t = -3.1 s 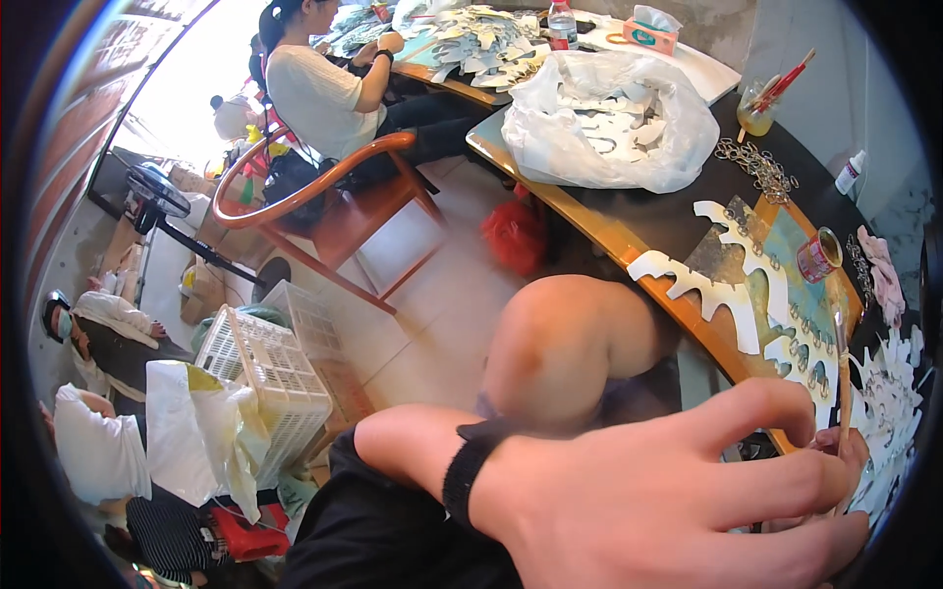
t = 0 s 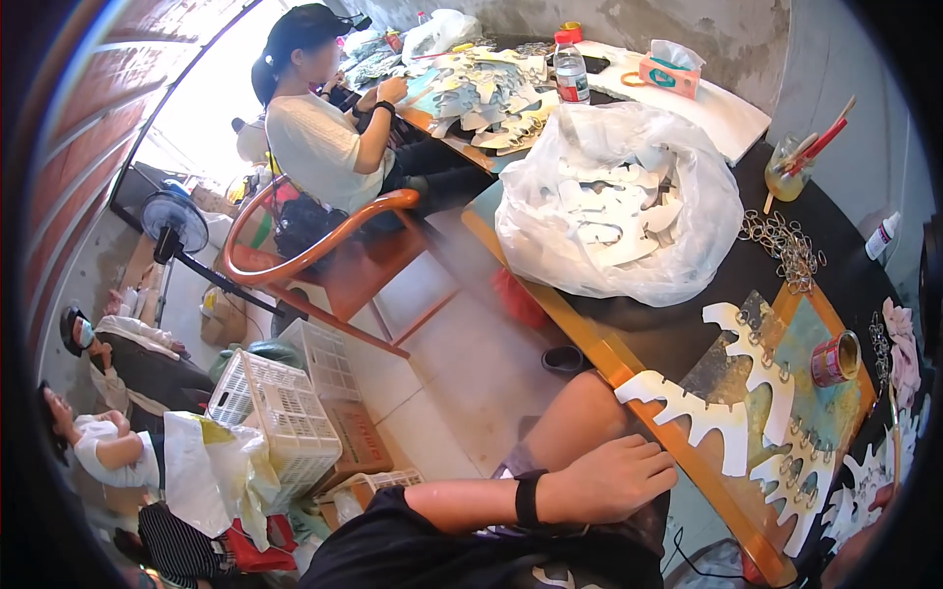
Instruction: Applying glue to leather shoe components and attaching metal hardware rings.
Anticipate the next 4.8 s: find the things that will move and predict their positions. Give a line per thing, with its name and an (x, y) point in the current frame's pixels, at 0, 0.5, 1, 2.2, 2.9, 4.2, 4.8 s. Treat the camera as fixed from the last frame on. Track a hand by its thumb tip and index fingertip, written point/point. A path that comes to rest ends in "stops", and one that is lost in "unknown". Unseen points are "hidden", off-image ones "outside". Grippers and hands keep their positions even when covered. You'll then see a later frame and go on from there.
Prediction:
wooden-handled glue brush: hidden hidden hidden (902, 393) hidden (789, 476) (786, 483)
left hand: (650, 495)/(660, 481) (647, 487)/(651, 477) (502, 566)/(685, 588) (609, 564)/(619, 560) (620, 512)/(656, 508) (678, 526)/(712, 474) (676, 522)/(711, 472)

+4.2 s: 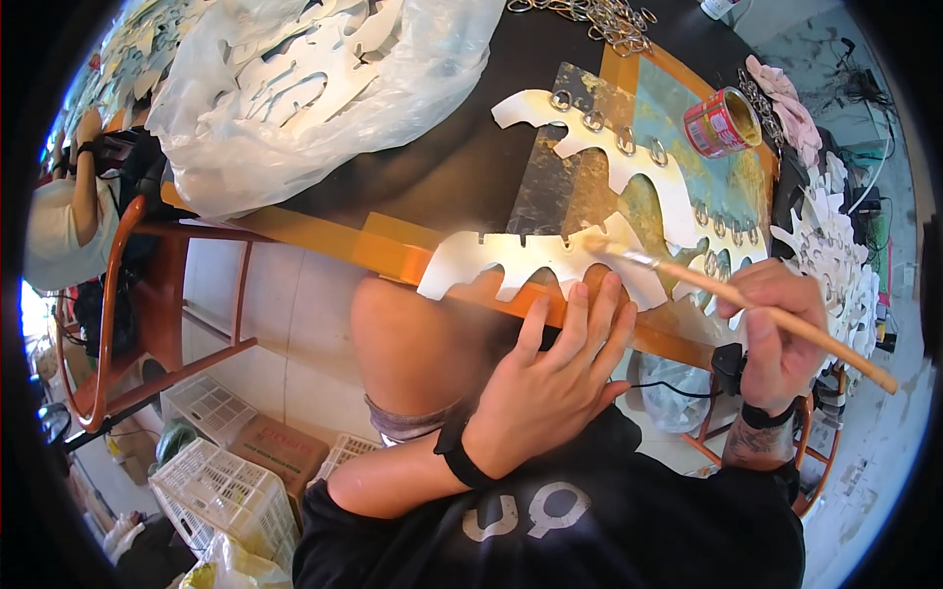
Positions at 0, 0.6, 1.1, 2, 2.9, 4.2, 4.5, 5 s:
wooden-handled glue brush: (741, 299) (740, 307) (748, 309) (863, 201) (730, 310) (756, 316) (730, 322) (838, 245)
left hand: (614, 383)/(621, 310) (608, 379)/(618, 310) (610, 378)/(620, 308) (600, 375)/(612, 308) (582, 373)/(576, 309) (586, 382)/(574, 310) (582, 378)/(573, 311) (580, 375)/(574, 311)
right hand: (750, 304)/(751, 287) (750, 305)/(749, 294) (758, 303)/(757, 292) (864, 189)/(853, 180) (702, 306)/(696, 283) (719, 306)/(720, 293) (719, 308)/(713, 300) (861, 258)/(849, 236)

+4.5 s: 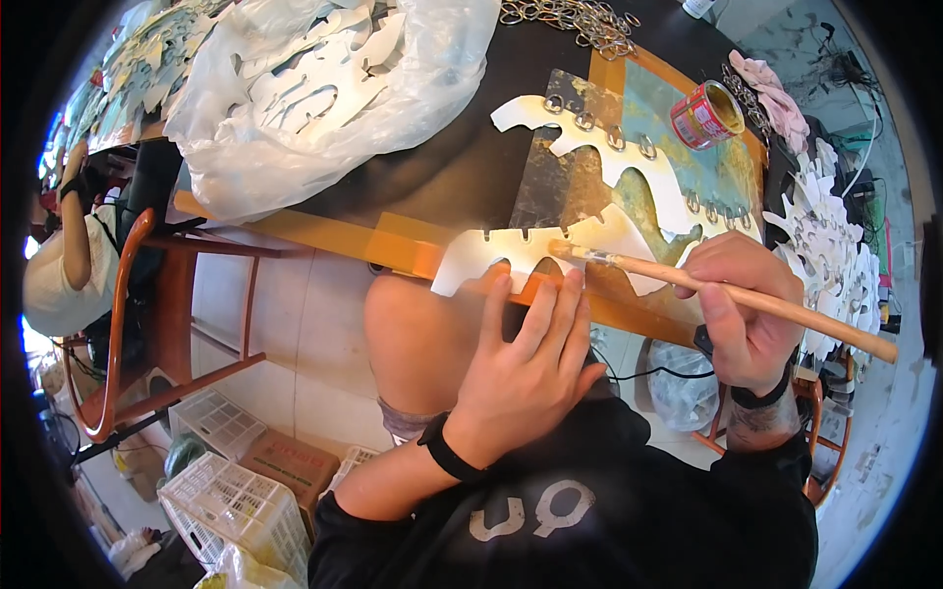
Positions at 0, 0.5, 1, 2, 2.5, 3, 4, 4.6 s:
wooden-handled glue brush: (725, 292) (823, 213) (823, 141) (734, 282) (703, 268) (706, 280) (856, 153) (858, 169)
right hand: (713, 279)/(706, 272) (847, 223)/(833, 204) (816, 127)/(794, 116) (773, 294)/(749, 263) (711, 261)/(690, 249) (715, 277)/(698, 267) (858, 148)/(842, 132) (861, 155)/(846, 145)

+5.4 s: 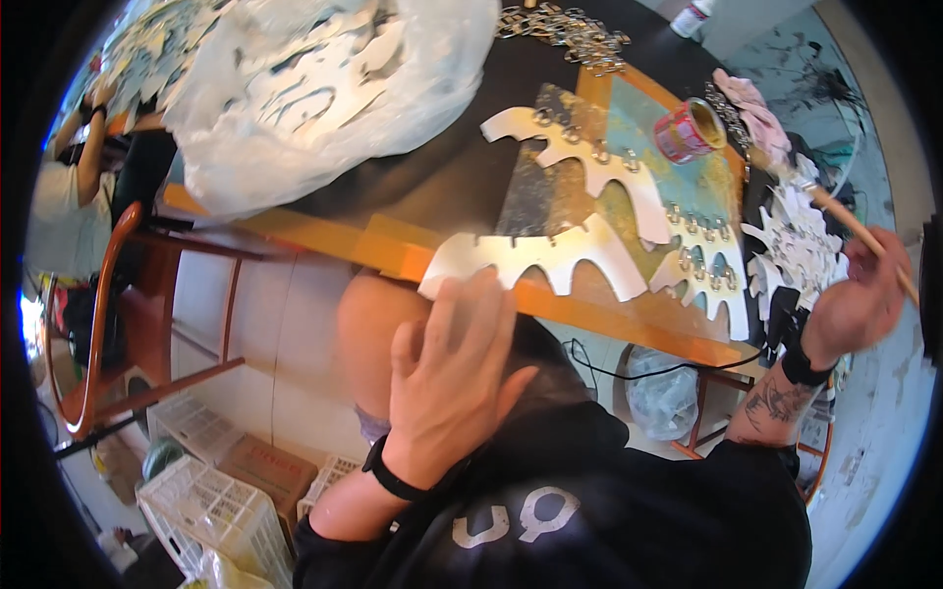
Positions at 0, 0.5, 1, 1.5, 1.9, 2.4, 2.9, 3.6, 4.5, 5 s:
wooden-handled glue brush: (843, 215) (679, 298) (765, 223) (647, 240) (631, 249) (635, 264) (641, 263) (653, 276) (743, 259) (783, 190)
right hand: (886, 252)/(872, 224) (690, 296)/(671, 275) (806, 250)/(776, 223) (618, 232)/(605, 228) (628, 233)/(612, 231) (623, 253)/(608, 255) (633, 252)/(616, 252) (638, 259)/(624, 256) (721, 253)/(717, 241) (773, 190)/(778, 157)

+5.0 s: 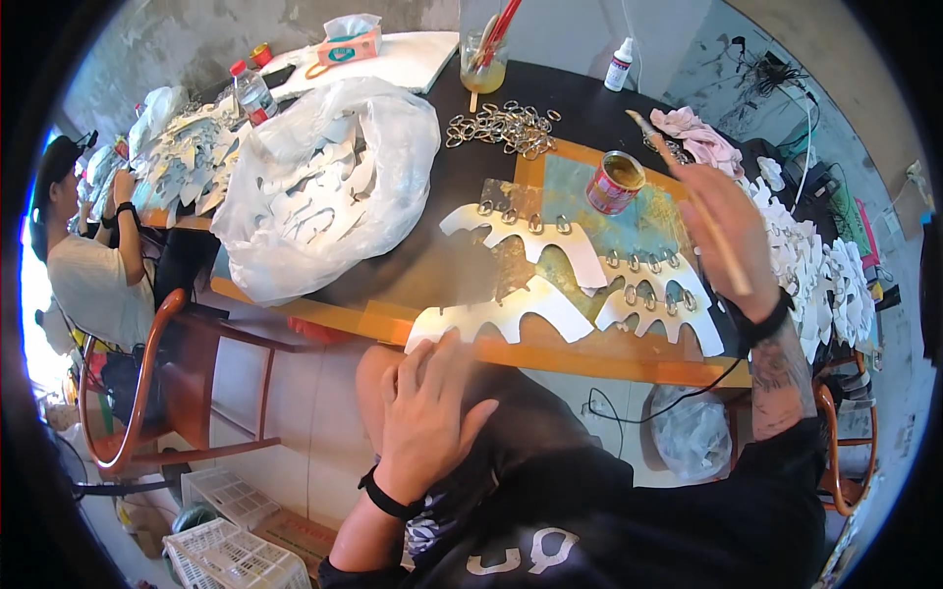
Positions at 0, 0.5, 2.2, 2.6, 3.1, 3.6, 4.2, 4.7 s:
wooden-handled glue brush: (695, 199) (630, 181) stops
white notched leather shoe piece: (498, 312) (498, 312) (498, 312) (498, 312) (498, 312) (466, 318) stops
oval metal ring: hidden hidden hidden (664, 262) (528, 295) (495, 306) stops
left hand: (485, 403)/(460, 345) (440, 448)/(425, 422) (483, 443)/(483, 435) (547, 434)/(542, 388) (556, 416)/(531, 353) (568, 414)/(542, 355) (565, 418)/(551, 364) (560, 415)/(547, 362)
right hand: (691, 204)/(686, 172) (700, 200)/(682, 158) (683, 170)/(688, 165) (687, 261)/(683, 241) (558, 284)/(548, 276) (517, 296)/(513, 287) (552, 324)/(514, 308) (548, 347)/(507, 312)

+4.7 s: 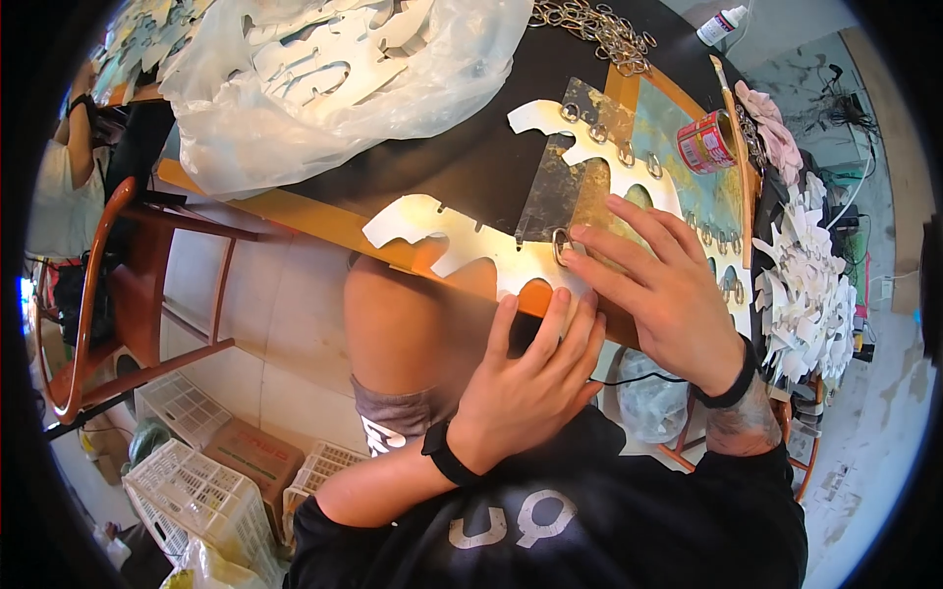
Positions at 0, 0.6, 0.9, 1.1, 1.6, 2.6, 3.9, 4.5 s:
white notched leather shoe piece: (491, 246) (474, 242) (478, 238) (470, 234) (471, 230) (512, 254) (532, 259) (522, 263)
oval metal ring: (561, 246) (556, 243) (565, 244) (599, 265) stops
left hand: (589, 384)/(592, 322) (582, 378)/(587, 319) (580, 370)/(588, 315) (572, 367)/(580, 309) (566, 363)/(576, 307) (597, 390)/(614, 329) (602, 382)/(622, 325) (600, 384)/(616, 330)
right hand: (604, 308)/(573, 257) (596, 307)/(561, 262) (608, 299)/(579, 247) (779, 249)/(778, 155) (870, 163)/(847, 140) (769, 142)/(768, 130) (574, 242)/(572, 233) (615, 310)/(574, 269)

